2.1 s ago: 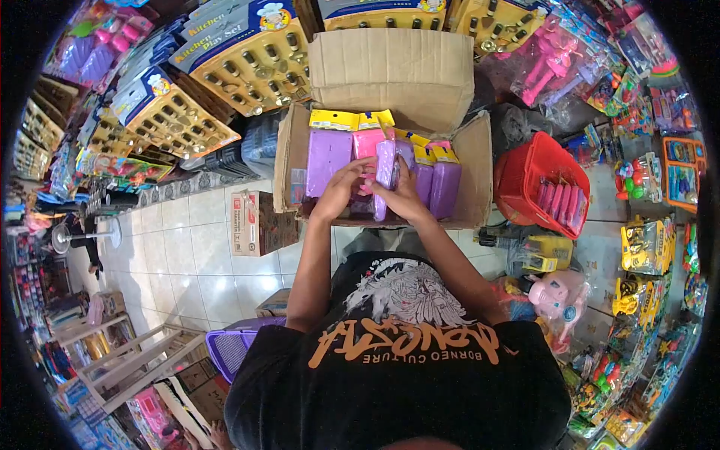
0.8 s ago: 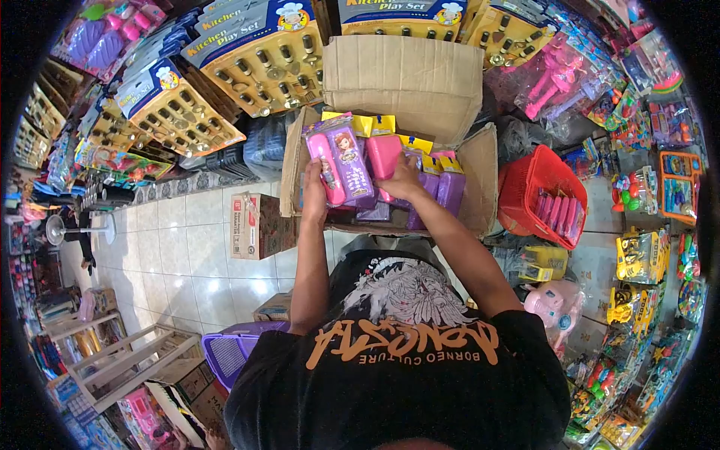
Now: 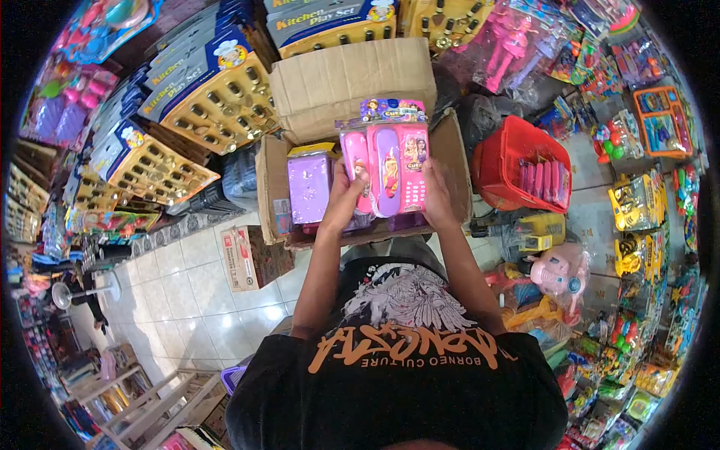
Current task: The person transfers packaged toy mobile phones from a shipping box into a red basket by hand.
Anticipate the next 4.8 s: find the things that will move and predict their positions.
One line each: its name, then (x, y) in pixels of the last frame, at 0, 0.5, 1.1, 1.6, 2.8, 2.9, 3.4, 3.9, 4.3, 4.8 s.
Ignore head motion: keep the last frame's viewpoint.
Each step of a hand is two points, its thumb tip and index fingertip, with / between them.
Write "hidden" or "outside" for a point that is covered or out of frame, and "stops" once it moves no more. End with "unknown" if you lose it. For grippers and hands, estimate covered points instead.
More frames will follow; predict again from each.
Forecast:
pink packaged toy phone with purple handset: (399, 164) (473, 193) (556, 238) (548, 185) (525, 167) (507, 179) (521, 171) stops
left hand: (366, 172)/(354, 155) (468, 206)/(450, 164) (554, 236)/(547, 214) (547, 187)/(538, 174) (516, 175)/(498, 168) (510, 174)/(493, 169) (534, 171)/(529, 163) (459, 271)/(449, 262) (442, 275)/(430, 273) (405, 281)/(398, 279)
right hand: (429, 162)/(417, 154) (497, 200)/(487, 182) (564, 250)/(560, 241) (559, 195)/(557, 189) (544, 173)/(550, 166) (556, 177)/(565, 171) (561, 192)/(570, 186) (469, 287)/(467, 281) (461, 298)/(452, 291) (432, 271)/(421, 267)

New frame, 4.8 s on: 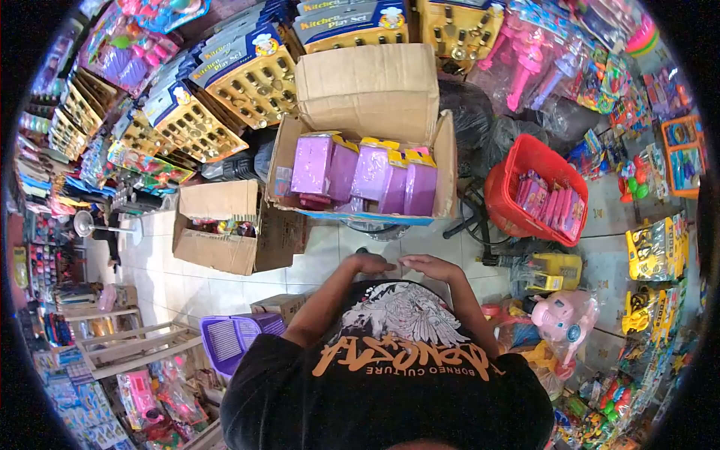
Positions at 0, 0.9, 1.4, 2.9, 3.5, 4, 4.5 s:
purple packaged toy phone with pink handset: (420, 186) (414, 191) (410, 155) (399, 162) hidden hidden hidden
purple packaged toy phone with pink handset: (370, 171) (369, 169) (365, 171) (348, 139) (367, 147) (315, 150) (312, 157)
purple packaged toy phone with pink handset: (394, 187) (394, 187) (394, 187) (394, 187) (382, 179) (372, 173) (377, 162)
left hand: (388, 277)/(383, 276) (373, 157)/(377, 162) (362, 145)/(370, 149) (316, 131)/(338, 128) (348, 141)/(349, 136) (289, 148)/(298, 144) (286, 156)/(294, 151)
right hand: (407, 265)/(399, 262) (404, 183)/(430, 166) (417, 156)/(434, 144) (415, 150)/(422, 151) (380, 121)/(374, 123) (357, 175)/(372, 159) (352, 176)/(380, 150)

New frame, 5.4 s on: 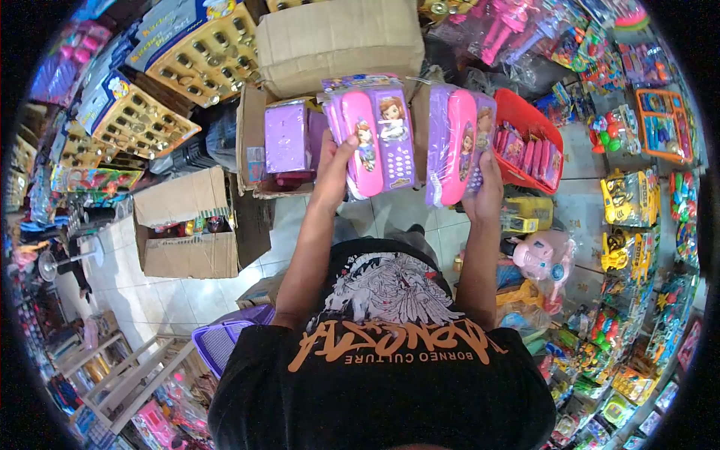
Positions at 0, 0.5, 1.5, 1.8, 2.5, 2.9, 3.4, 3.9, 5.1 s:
purple packaged toy phone with pink handset: (377, 138) (507, 188) hidden hidden hidden hidden hidden hidden hidden
purple packaged toy phone with pink handset: (459, 146) (531, 208) (545, 153) (522, 134) (503, 136) (490, 136) (496, 130) (496, 131) (499, 136)
left hand: (353, 136)/(350, 124) (515, 192)/(501, 168) (543, 137)/(532, 132) (518, 117)/(518, 126) (500, 118)/(502, 127) (487, 116)/(489, 126) (502, 146)/(499, 121) (502, 152)/(498, 125) (521, 152)/(519, 139)
right hand: (485, 152)/(475, 135) (547, 218)/(539, 199) (554, 156)/(542, 154) (533, 135)/(525, 139) (515, 138)/(507, 138) (496, 141)/(498, 140) (504, 144)/(502, 144) (501, 159)/(509, 146) (533, 166)/(533, 161)

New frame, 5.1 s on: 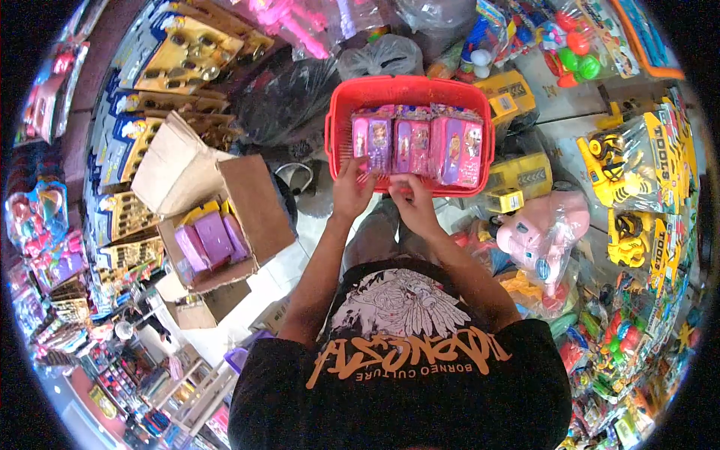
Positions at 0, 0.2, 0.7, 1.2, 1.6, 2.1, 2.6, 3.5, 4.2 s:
purple packaged toy phone with pink handset: (192, 247) (192, 247) (192, 247) (192, 247) (192, 247) (194, 242) (180, 246) (163, 261) (165, 263)
left hand: (374, 174)/(365, 157) (362, 215)/(359, 210) (334, 283)/(336, 281) (314, 319)/(321, 313) (205, 312)/(212, 301) (185, 261)/(187, 255) (164, 267)/(168, 256) (155, 265)/(158, 255) (158, 271)/(160, 258)
right hand: (392, 190)/(397, 178) (386, 232)/(386, 224) (404, 245)/(408, 244) (332, 282)/(336, 273) (196, 296)/(196, 288) (201, 247)/(209, 227) (183, 252)/(189, 245) (161, 248)/(170, 245) (220, 231)/(223, 219)

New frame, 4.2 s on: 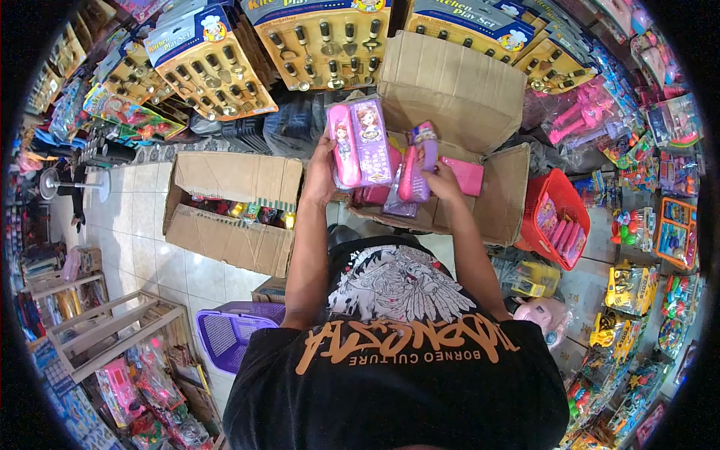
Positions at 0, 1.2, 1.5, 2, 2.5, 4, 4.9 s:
purple packaged toy phone with pink handset: (419, 165) (381, 147) (367, 156) (377, 153) (442, 162) hidden hidden
purple packaged toy phone with pink handset: (399, 201) (403, 192) (403, 188) (418, 180) (499, 161) (566, 294) (579, 233)
left hand: (333, 138)/(341, 127) (369, 152)/(352, 132) (352, 162)/(335, 143) (361, 157)/(348, 139) (432, 165)/(403, 145) (561, 301)/(557, 267) (575, 225)/(572, 222)
right hand: (421, 175)/(426, 166) (406, 175)/(411, 174) (407, 187)/(413, 191) (417, 181)/(417, 182) (498, 176)/(509, 167) (570, 313)/(574, 295) (590, 242)/(585, 235)

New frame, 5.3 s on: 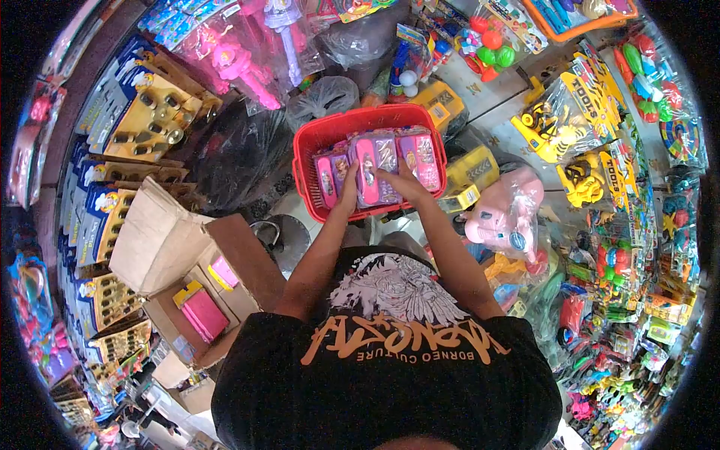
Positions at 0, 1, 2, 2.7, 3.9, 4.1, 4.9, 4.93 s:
left hand: (354, 160)/(364, 159) (367, 161)/(351, 156) (399, 271)/(392, 259) (363, 336)/(355, 331) (183, 365)/(185, 353) (173, 321)/(174, 313) (170, 325)/(180, 314) (170, 324)/(182, 313)
right hand: (374, 170)/(391, 158) (407, 195)/(417, 168) (419, 300)/(414, 288) (409, 305)/(408, 296) (202, 362)/(197, 348) (185, 327)/(191, 312) (202, 303)/(206, 289) (200, 308)/(205, 294)

